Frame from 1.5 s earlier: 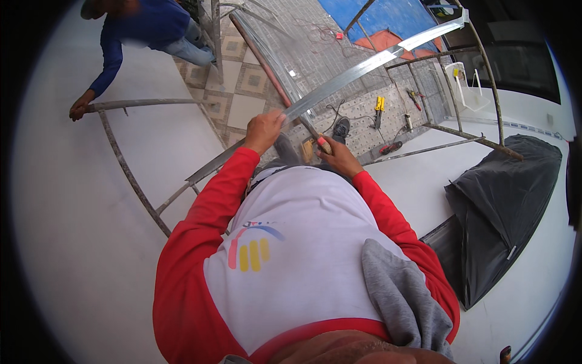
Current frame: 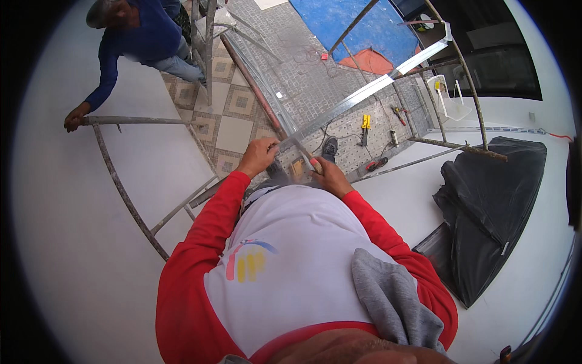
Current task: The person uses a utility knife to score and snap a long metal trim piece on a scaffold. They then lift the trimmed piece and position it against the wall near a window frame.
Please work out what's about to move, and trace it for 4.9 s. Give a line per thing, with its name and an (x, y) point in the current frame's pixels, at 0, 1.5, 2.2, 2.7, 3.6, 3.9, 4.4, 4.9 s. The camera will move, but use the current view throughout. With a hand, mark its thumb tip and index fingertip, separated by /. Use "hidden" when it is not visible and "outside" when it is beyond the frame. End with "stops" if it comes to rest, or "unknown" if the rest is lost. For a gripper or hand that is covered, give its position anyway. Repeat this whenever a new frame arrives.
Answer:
long silver metal trim piece: (329, 116) (322, 115) (323, 118) (324, 117) (327, 111) (327, 110) (328, 111) (322, 105)
left hand: (277, 148)/(277, 144) (281, 142)/(282, 139) (283, 141)/(283, 139) (283, 139)/(280, 141) (283, 133)/(283, 131) (284, 132)/(282, 133) (289, 130)/(283, 133) (284, 127)/(280, 129)
right hand: (308, 174)/(311, 163) (298, 177)/(303, 162) (305, 166)/(299, 164) (299, 175)/(305, 165) (300, 171)/(307, 157) (299, 172)/(307, 159) (303, 167)/(309, 157) (298, 164)/(304, 149)

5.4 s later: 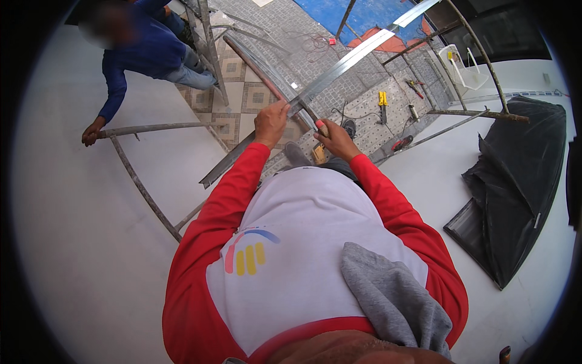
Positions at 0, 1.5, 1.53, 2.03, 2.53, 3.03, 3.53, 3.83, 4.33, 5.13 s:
long silver metal trim piece: (326, 79) (325, 73) (325, 73) (328, 68) (324, 65) stops
left hand: (288, 106)/(285, 108) (292, 97)/(287, 99) (293, 96)/(288, 98) (294, 93)/(290, 100) (292, 90)/(289, 95) (292, 90)/(288, 93) (295, 89)/(290, 93) stops
right hand: (312, 141)/(315, 124) (315, 128)/(320, 118) (315, 129)/(320, 118) (316, 122)/(320, 112) (316, 122)/(318, 104) (308, 135)/(308, 115) (306, 142)/(309, 125) (308, 140)/(314, 125) (309, 141)/(313, 126) (313, 137)/(316, 119)

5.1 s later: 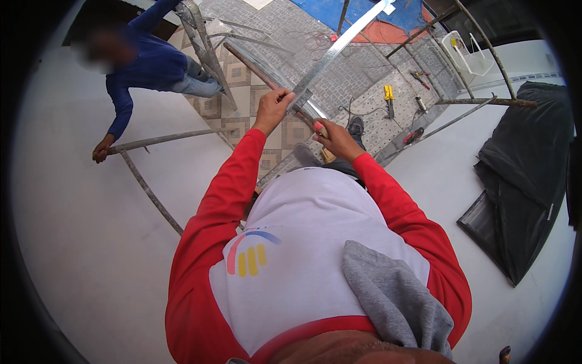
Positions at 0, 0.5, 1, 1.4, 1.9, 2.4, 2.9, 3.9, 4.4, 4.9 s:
long silver metal trim piece: (321, 65) (325, 65) (323, 65) (327, 64) (327, 65) (334, 55) (323, 60) (327, 61) stops
hand cutting tool with red-marked handle: (315, 124) (318, 120) (325, 115) (327, 107) (327, 108) (325, 106) (322, 109) (314, 122) stops
right hand: (312, 141)/(315, 122) (317, 132)/(320, 119) (324, 129)/(324, 113) (326, 122)/(329, 106) (327, 121)/(331, 105) (325, 119)/(326, 108) (320, 126)/(320, 107) (311, 136)/(312, 115) stops

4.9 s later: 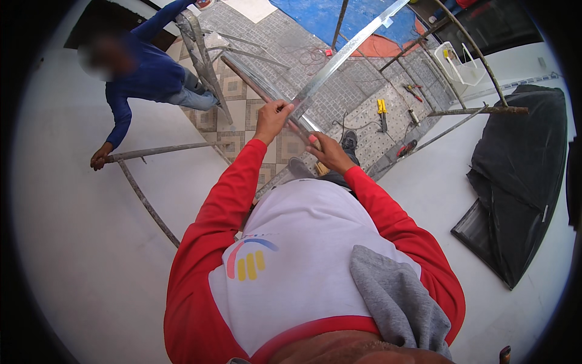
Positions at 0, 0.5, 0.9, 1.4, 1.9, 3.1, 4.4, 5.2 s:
long silver metal trim piece: (323, 76) (325, 79) (325, 76) (326, 76) (328, 75) (311, 113) (341, 108) (332, 118)
hand cutting tool with red-marked handle: (308, 136) (313, 136) (314, 133) (321, 122) (325, 123) (362, 99) (329, 181) (312, 192)
left hand: (291, 106)/(289, 110) (295, 108)/(294, 113) (296, 109)/(294, 110) (295, 110)/(292, 111) (300, 113)/(295, 114) (271, 162)/(272, 165) (296, 167)/(292, 163) (300, 166)/(299, 164)
right hand: (305, 153)/(308, 132) (312, 148)/(315, 137) (314, 144)/(315, 134) (315, 137)/(317, 119) (324, 135)/(325, 123) (358, 111)/(359, 104) (336, 195)/(334, 179) (317, 207)/(319, 196)

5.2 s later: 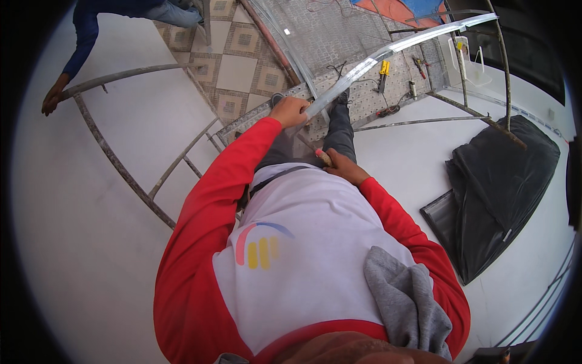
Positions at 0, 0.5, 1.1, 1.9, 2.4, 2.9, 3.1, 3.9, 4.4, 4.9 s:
long silver metal trim piece: (356, 73) (360, 69) (361, 68) (361, 64) (370, 72) (368, 68) stops
left hand: (304, 115)/(302, 111) (311, 115)/(305, 114) (301, 127)/(297, 122) (295, 125)/(290, 126) (298, 126)/(292, 129) (300, 117)/(294, 120) (303, 116)/(297, 120) (301, 111)/(297, 115) stops
right hand: (321, 170)/(323, 156) (314, 167)/(318, 154) (313, 167)/(314, 150) (317, 158)/(316, 146) (316, 161)/(316, 147) (312, 163)/(310, 139) (311, 163)/(311, 139) (314, 158)/(315, 132) stops

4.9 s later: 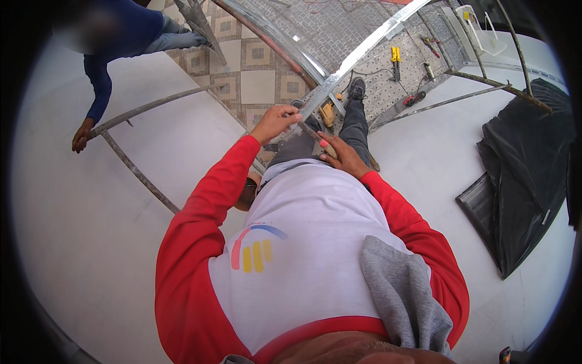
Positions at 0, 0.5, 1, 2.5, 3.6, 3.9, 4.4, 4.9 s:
long silver metal trim piece: (356, 54) (357, 56) (357, 41) (383, 0) (289, 73) (251, 93) (250, 97) (335, 57)
hand cutting tool with red-marked handle: (321, 141) (323, 141) (352, 115) outside (332, 62) (307, 71) (352, 87) (408, 32)
left hand: (300, 117)/(300, 120) (303, 118)/(301, 123) (285, 113)/(283, 116) (194, 189)/(190, 196) (342, 40)/(334, 33) (316, 44)/(313, 35) (229, 122)/(227, 121) (220, 158)/(216, 157)
right hand: (322, 158)/(321, 133) (320, 153)/(326, 144) (355, 131)/(353, 124) outside (327, 38)/(325, 41) (301, 53)/(300, 53) (339, 77)/(338, 80) (416, 21)/(405, 23)

